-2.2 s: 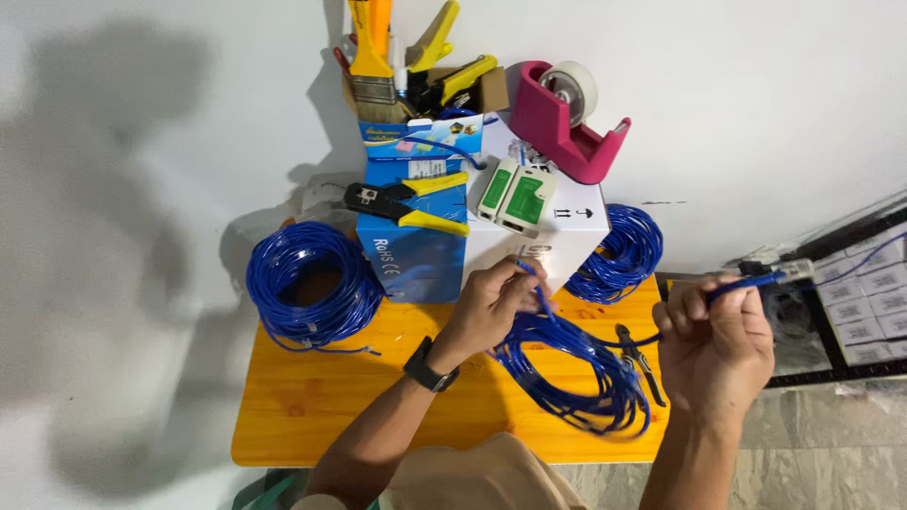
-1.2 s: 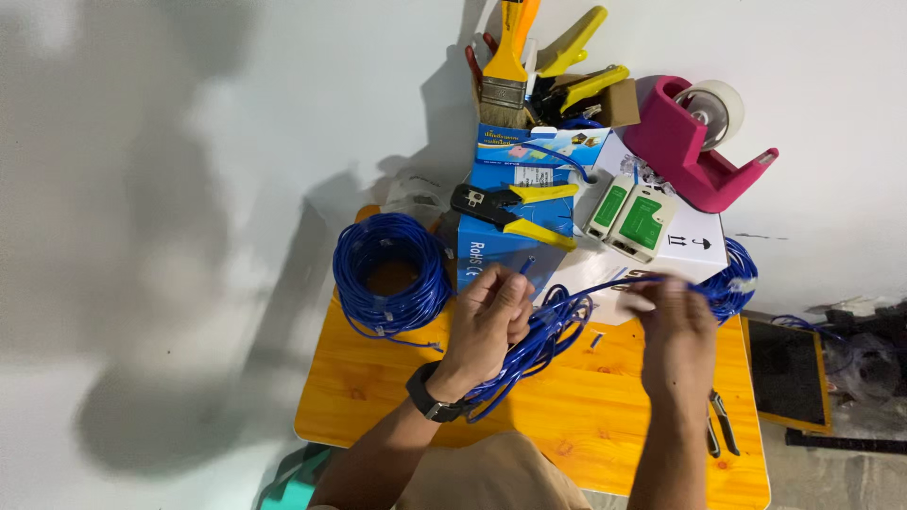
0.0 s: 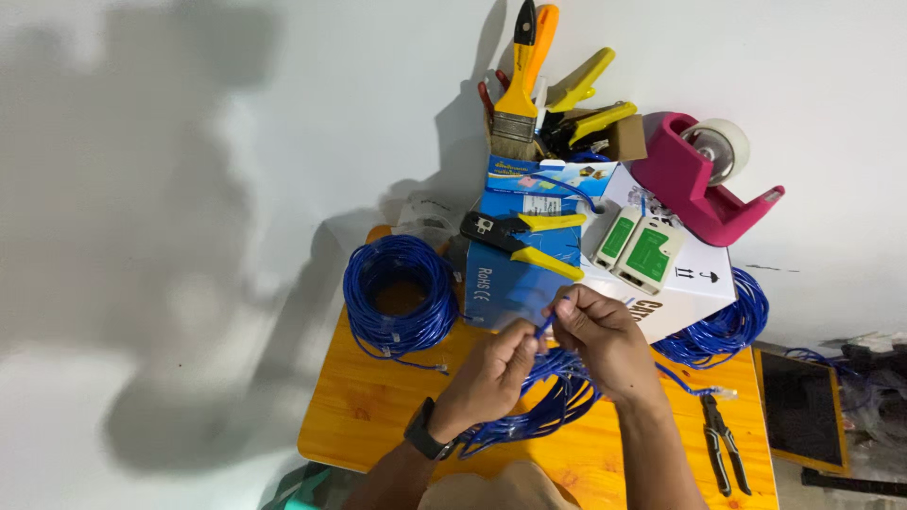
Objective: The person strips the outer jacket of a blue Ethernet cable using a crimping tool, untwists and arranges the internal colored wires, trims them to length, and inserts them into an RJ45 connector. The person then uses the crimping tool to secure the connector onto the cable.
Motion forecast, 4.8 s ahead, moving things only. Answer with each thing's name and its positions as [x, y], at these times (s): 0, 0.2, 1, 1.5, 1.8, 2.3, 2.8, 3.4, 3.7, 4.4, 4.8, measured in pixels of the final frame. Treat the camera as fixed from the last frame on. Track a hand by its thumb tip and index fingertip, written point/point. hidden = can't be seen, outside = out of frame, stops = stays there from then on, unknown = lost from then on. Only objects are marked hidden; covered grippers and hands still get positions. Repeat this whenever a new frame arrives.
loosely coiled blue Ethernet cable: [539, 397] [532, 366] [479, 339] [512, 340] [519, 352] [553, 376] [561, 403] [585, 416] [608, 420] [640, 437] [615, 441]
black crimping tool with yellow handles: [517, 238] [517, 238] [522, 234] [617, 315] [621, 339] [615, 347] [610, 354] [628, 350] [649, 356] [671, 364] [642, 363]
left hand: [536, 340]/[538, 349] [521, 321]/[527, 332] [509, 314]/[505, 319] [559, 343]/[554, 343] [589, 355]/[583, 348] [595, 349]/[593, 343] [591, 351]/[592, 352] [609, 352]/[612, 352] [631, 358]/[636, 357] [652, 367]/[657, 372] [631, 379]/[637, 368]
right hand: [562, 299]/[549, 314] [568, 274]/[567, 271] [526, 268]/[530, 215] [645, 338]/[591, 314] [644, 368]/[599, 340] [601, 403]/[607, 325] [600, 408]/[606, 326] [616, 405]/[623, 322] [637, 412]/[643, 326] [664, 418]/[662, 344] [642, 418]/[642, 344]

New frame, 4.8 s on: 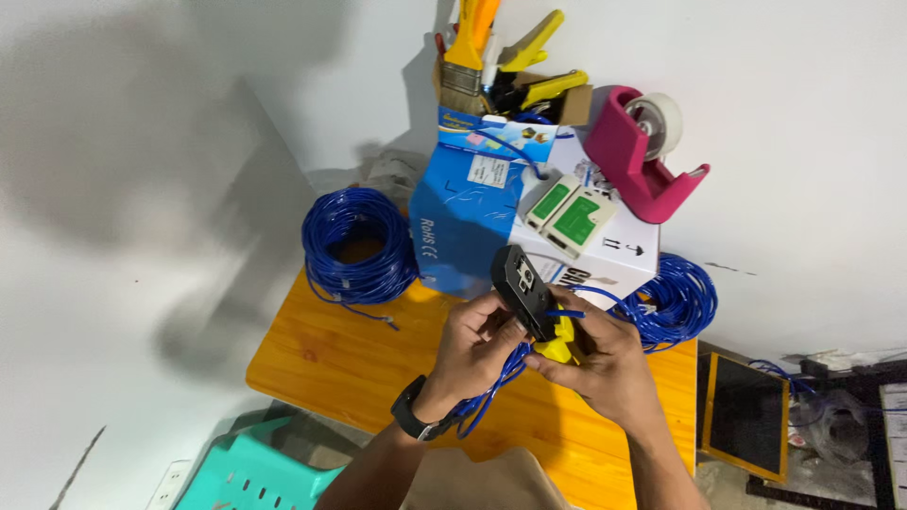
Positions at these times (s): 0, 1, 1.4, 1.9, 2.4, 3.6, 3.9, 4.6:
loosely coiled blue Ethernet cable: [499, 377] [361, 325] [355, 347] [424, 348] [470, 306] [480, 316] [482, 311] [464, 321]
black crimping tool with yellow handles: [536, 309] [382, 294] [389, 313] [452, 299] [559, 204] stops
left hand: [524, 323]/[532, 314] [378, 295]/[377, 297] [392, 333]/[392, 282] [446, 304]/[454, 306] [494, 262]/[503, 262] [513, 283]/[520, 292] [514, 294]/[522, 296] [511, 289]/[513, 286]
right hand: [531, 362]/[544, 295] [404, 340]/[396, 255] [432, 356]/[403, 271] [459, 354]/[466, 260] [550, 247]/[575, 186] [546, 267]/[543, 268] [550, 259]/[543, 272] [541, 264]/[539, 269]

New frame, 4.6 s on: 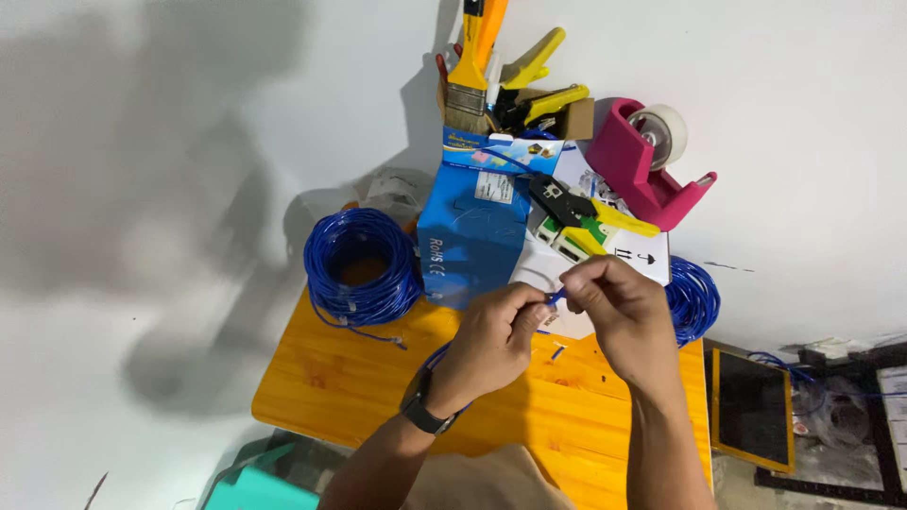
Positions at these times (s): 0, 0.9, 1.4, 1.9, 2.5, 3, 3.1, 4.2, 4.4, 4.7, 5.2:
loosely coiled blue Ethernet cable: [496, 340] [498, 353] [492, 353] [480, 357] [439, 325] [435, 347] [436, 347] [480, 358] [498, 349] [508, 340] [494, 387]
black crimping tool with yellow handles: [582, 217] [580, 214] [577, 214] [578, 213] [557, 267] [543, 280] [544, 282] [533, 284] [535, 284] [536, 289] [534, 307]
left hand: [543, 305]/[545, 302] [529, 293]/[531, 296] [527, 283]/[541, 267] [525, 272]/[524, 270] [526, 284]/[522, 279] [529, 285]/[518, 278] [530, 288]/[520, 279] [519, 290]/[515, 292] [529, 300]/[525, 275] [512, 293]/[522, 288] [514, 308]/[531, 314]
right hand: [571, 278]/[568, 283] [585, 269]/[599, 235] [583, 270]/[609, 200] [604, 240]/[577, 223] [595, 307]/[555, 270] [577, 325]/[552, 280] [570, 335]/[548, 280] [543, 345]/[534, 290] [548, 345]/[543, 288] [555, 351]/[565, 276] [579, 364]/[571, 268]

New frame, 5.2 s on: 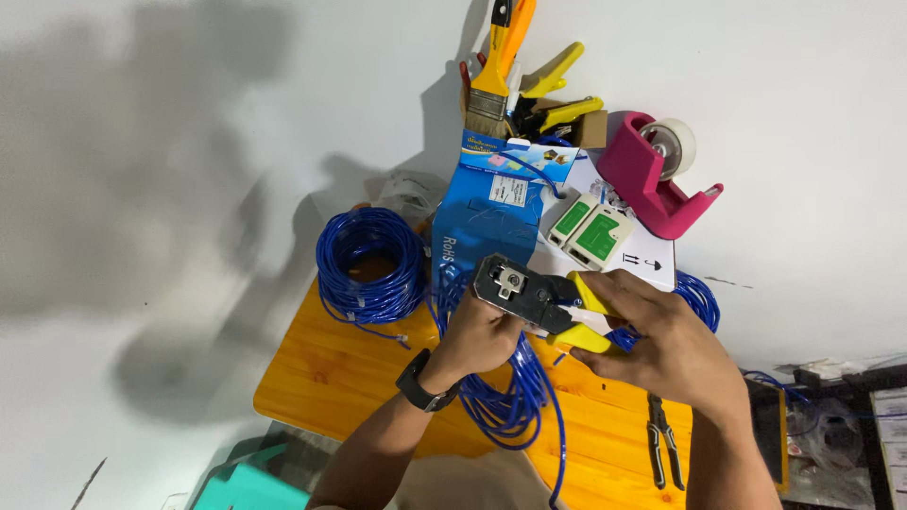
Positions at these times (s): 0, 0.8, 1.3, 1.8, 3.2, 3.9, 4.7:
loosely coiled blue Ethernet cable: [503, 382] [511, 374] [491, 363] [472, 338] [484, 336] [489, 333] [523, 358]
black crimping tool with yellow handles: [546, 305] [546, 306] [615, 221] [579, 224] stops
left hand: [525, 306]/[542, 313] [536, 315]/[543, 319] [536, 303]/[540, 290] [536, 306]/[537, 299] [550, 308]/[551, 316] [549, 298]/[558, 299] [572, 316]/[566, 323]
right hand: [587, 362]/[582, 269] [583, 361]/[580, 277] [608, 267]/[636, 208] [577, 261]/[598, 212] [566, 284]/[570, 292] [568, 285]/[564, 294] [589, 268]/[560, 285]

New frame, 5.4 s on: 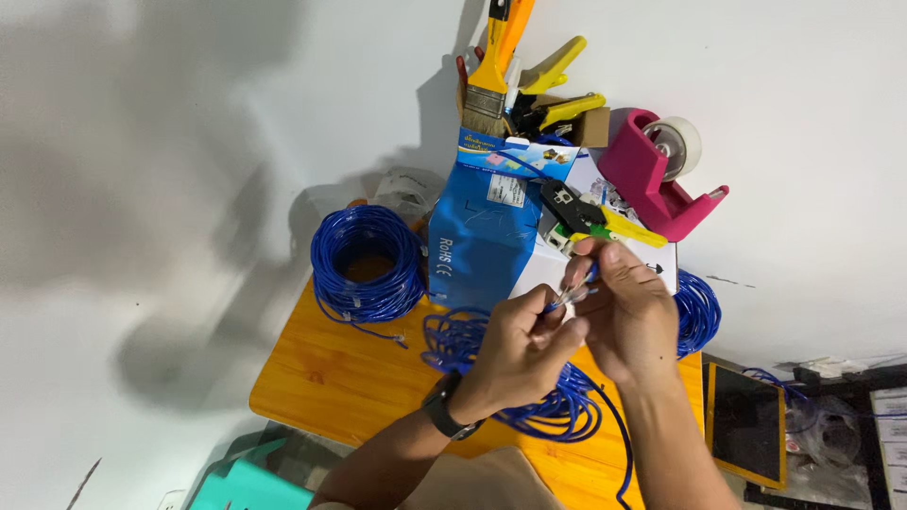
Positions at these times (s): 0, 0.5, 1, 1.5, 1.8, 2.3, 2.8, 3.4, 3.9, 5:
loosely coiled blue Ethernet cable: [522, 375] [498, 358] [483, 360] [461, 344] [457, 334] [471, 342] [477, 349] [476, 342] [488, 351] [489, 349]
short piece of blue cable jacket: [591, 273] [562, 294] [543, 254] [507, 242] [494, 230] stops
left hand: [581, 327]/[548, 336] [527, 308]/[543, 271] [489, 309]/[500, 269] [467, 299]/[475, 272] [467, 299]/[476, 255] [487, 300]/[475, 273] [470, 281]/[475, 287] [487, 292]/[494, 308] [495, 297]/[499, 312] [525, 314]/[514, 301]
right hand: [617, 245]/[584, 253] [567, 273]/[561, 267] [556, 248]/[560, 246] [509, 240]/[509, 236] [514, 254]/[514, 243] [514, 291]/[517, 281] [511, 323]/[514, 316] [521, 298]/[517, 295] [528, 300]/[526, 299] [523, 274]/[521, 285]

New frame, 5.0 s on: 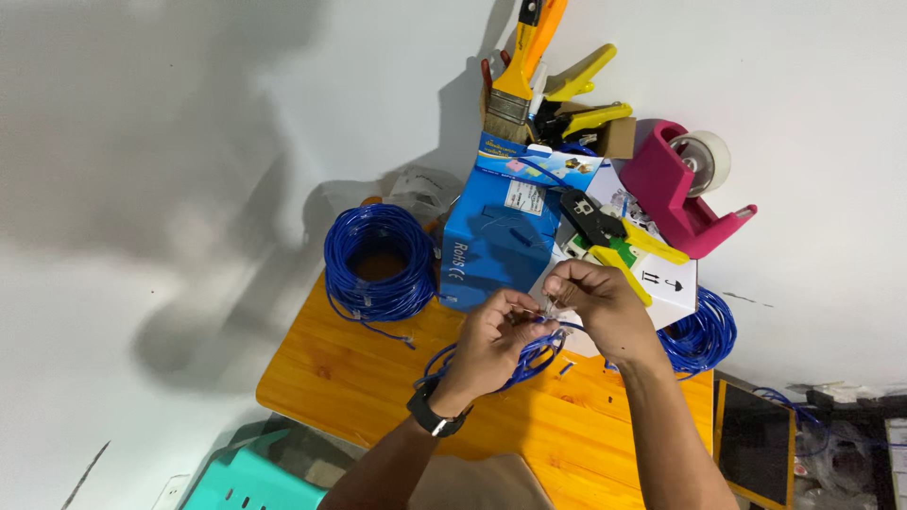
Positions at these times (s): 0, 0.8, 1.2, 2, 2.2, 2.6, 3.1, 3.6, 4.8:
loosely coiled blue Ethernet cable: [510, 357] [519, 356] [442, 330] [513, 372] [511, 375] [499, 356] [464, 324] [460, 325] [501, 334]
black crimping tool with yellow handles: [609, 235] [614, 234] [610, 233] [609, 231] [605, 221] [540, 279] [516, 295] [513, 298] [575, 253]
left hand: [550, 325]/[539, 310] [535, 313]/[539, 313] [546, 320]/[514, 320] [511, 301]/[498, 320] [514, 296]/[495, 316] [513, 301]/[533, 304] [527, 310]/[542, 305] [521, 312]/[541, 304] [515, 299]/[527, 304]
right hand: [550, 283]/[547, 294] [600, 268]/[637, 220] [602, 291]/[645, 220] [600, 274]/[656, 215] [597, 277]/[649, 216] [560, 336]/[588, 246] [540, 352]/[566, 259] [540, 358]/[563, 271] [572, 319]/[605, 254]

